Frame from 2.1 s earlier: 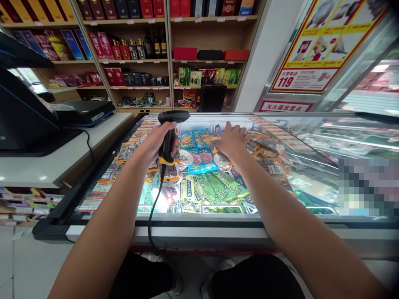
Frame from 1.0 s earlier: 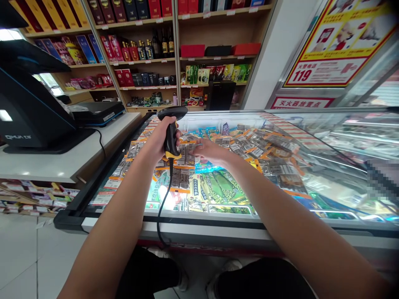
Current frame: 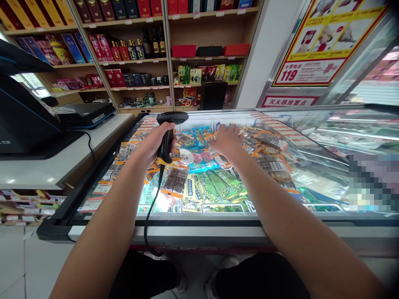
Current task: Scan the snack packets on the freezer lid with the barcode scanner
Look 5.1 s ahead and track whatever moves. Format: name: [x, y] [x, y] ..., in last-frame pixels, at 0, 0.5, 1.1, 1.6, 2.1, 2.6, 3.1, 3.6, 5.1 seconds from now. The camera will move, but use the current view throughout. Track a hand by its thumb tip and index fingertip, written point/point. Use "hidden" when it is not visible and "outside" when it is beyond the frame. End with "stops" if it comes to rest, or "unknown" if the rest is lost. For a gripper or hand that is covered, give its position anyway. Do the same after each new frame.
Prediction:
black and yellow barcode scanner: [168, 137] [165, 134] [169, 138] [174, 142] [163, 135] [167, 137] [178, 151] [171, 139] [176, 145]
orange-edged snack packet: hidden [180, 153] [198, 136] [204, 127] [220, 142] hidden hidden hidden hidden
orange-edged snack packet: hidden hidden hidden hidden [178, 159] [182, 157] [203, 130] [215, 144] hidden
orange-edged snack packet: [175, 181] [175, 181] [175, 181] [175, 181] [175, 181] [175, 181] [175, 181] [175, 181] [210, 135]
left hand: [175, 125]/[173, 134] [171, 121]/[169, 129] [176, 125]/[174, 134] [181, 128]/[179, 137] [168, 120]/[168, 130] [173, 123]/[172, 133] [192, 148]/[185, 152] [181, 132]/[178, 137] [188, 141]/[182, 146]
right hand: [212, 140]/[219, 130] [182, 145]/[182, 145] [196, 142]/[201, 135] [199, 133]/[206, 130] [215, 137]/[228, 127] [179, 168]/[188, 153] [207, 132]/[208, 124] [214, 137]/[215, 128] [214, 124]/[212, 127]

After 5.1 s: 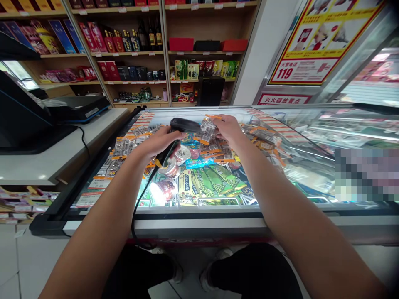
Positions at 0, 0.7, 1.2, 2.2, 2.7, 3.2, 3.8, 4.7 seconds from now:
black and yellow barcode scanner: [173, 140] [153, 126] [171, 138] [152, 123] [172, 134] [176, 140] stops
orange-edged snack packet: [208, 130] [214, 136] hidden hidden hidden hidden hidden hidden
orange-edged snack packet: hidden [170, 148] [198, 137] hidden hidden hidden hidden hidden
orange-edged snack packet: hidden hidden hidden [166, 151] [211, 134] [215, 133] stops
left hand: [186, 136]/[180, 140] [160, 110]/[157, 117] [181, 130]/[176, 136] [157, 105]/[157, 115] [181, 122]/[178, 132] [186, 127]/[184, 139] [187, 128]/[183, 142] [187, 127]/[184, 138]
right hand: [212, 119]/[210, 122] [167, 147]/[171, 144] [200, 120]/[200, 124] [171, 150]/[165, 144] [203, 121]/[206, 128] [207, 114]/[211, 124] [203, 123]/[214, 121] [204, 126]/[215, 123]

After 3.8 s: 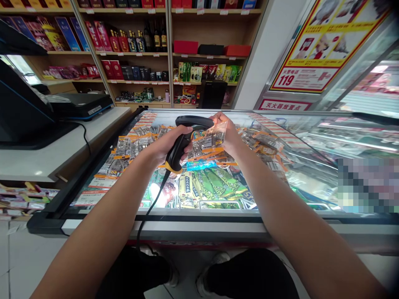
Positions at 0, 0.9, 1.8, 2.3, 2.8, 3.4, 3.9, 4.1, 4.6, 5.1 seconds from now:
black and yellow barcode scanner: [181, 141] [180, 141] [156, 123] [167, 130] [184, 147] [150, 119] [164, 130] [173, 139] stops
orange-edged snack packet: hidden hidden [167, 166] [205, 135] [226, 127] hidden hidden hidden hidden hidden
orange-edged snack packet: hidden hidden hidden hidden hidden [165, 159] [192, 146] [198, 142] stops
left hand: [193, 130]/[188, 143] [193, 128]/[189, 140] [160, 103]/[163, 114] [176, 113]/[175, 125] [197, 136]/[198, 149] [154, 100]/[157, 107] [174, 117]/[173, 125] [186, 134]/[181, 139] [186, 137]/[181, 143] [186, 138]/[181, 141]
right hand: [208, 125]/[218, 124] [209, 128]/[219, 126] [164, 167]/[158, 157] [209, 125]/[209, 127] [222, 117]/[226, 120] [176, 151]/[175, 143] [196, 152]/[188, 138] [205, 142]/[197, 133] [203, 142]/[197, 126] [205, 140]/[197, 124]

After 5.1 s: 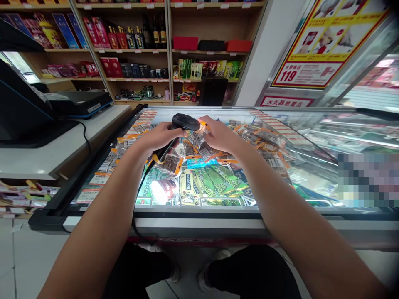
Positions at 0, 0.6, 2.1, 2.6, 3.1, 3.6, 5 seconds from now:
black and yellow barcode scanner: [174, 136] [167, 127] [178, 137] [179, 136] [138, 104] [79, 171] [104, 205]
orange-edged snack packet: [198, 137] [209, 128] hidden hidden hidden hidden hidden
orange-edged snack packet: [170, 164] [170, 164] [205, 134] [206, 134] [205, 148] hidden hidden
left hand: [186, 134]/[181, 137] [178, 122]/[174, 125] [191, 138]/[184, 140] [191, 138]/[184, 144] [139, 86]/[144, 96] [75, 153]/[92, 160] [107, 187]/[121, 189]
right hand: [205, 137]/[198, 121] [214, 130]/[210, 116] [209, 120]/[208, 121] [210, 119]/[208, 121] [222, 117]/[224, 111] [151, 126]/[158, 122] [150, 149]/[151, 145]

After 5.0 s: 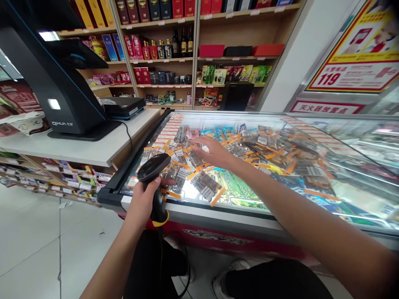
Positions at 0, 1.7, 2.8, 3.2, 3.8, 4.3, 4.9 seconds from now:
black and yellow barcode scanner: [156, 189] [225, 138] [212, 133] [226, 142] [217, 133] [206, 126] [224, 142]
orange-edged snack packet: [206, 186] [264, 130] hidden hidden hidden hidden hidden
orange-edged snack packet: hidden hidden [238, 136] [254, 139] [255, 150] hidden hidden
orange-edged snack packet: hidden hidden hidden hidden hidden [202, 163] [236, 146]
left hand: [160, 175]/[167, 179] [234, 123]/[231, 136] [224, 121]/[218, 129] [238, 144]/[228, 150] [230, 127]/[223, 134] [217, 108]/[215, 122] [240, 138]/[229, 149]
right hand: [192, 147]/[188, 145] [263, 114]/[249, 116] [243, 127]/[239, 127] [252, 122]/[247, 126] [246, 128]/[248, 127] [210, 171]/[200, 163] [241, 129]/[237, 135]

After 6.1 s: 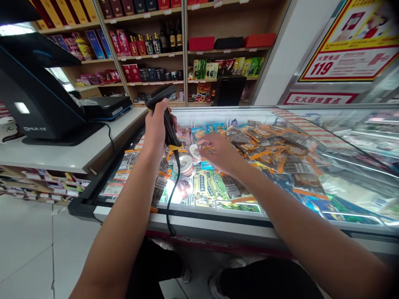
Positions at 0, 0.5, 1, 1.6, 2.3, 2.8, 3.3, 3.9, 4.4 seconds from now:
black and yellow barcode scanner: [167, 118] [169, 126] [174, 133] [183, 144] [149, 119] [150, 118] [161, 124] [177, 139] [154, 120]
orange-edged snack packet: hidden hidden [196, 130] [217, 121] hidden hidden hidden hidden hidden
orange-edged snack packet: hidden hidden hidden hidden [157, 160] [159, 161] [180, 140] [209, 111] hidden
left hand: [173, 93]/[180, 111] [173, 108]/[172, 119] [183, 120]/[181, 130] [195, 135]/[186, 149] [146, 96]/[153, 111] [149, 96]/[154, 113] [164, 104]/[164, 119] [191, 131]/[183, 143] [156, 100]/[156, 114]

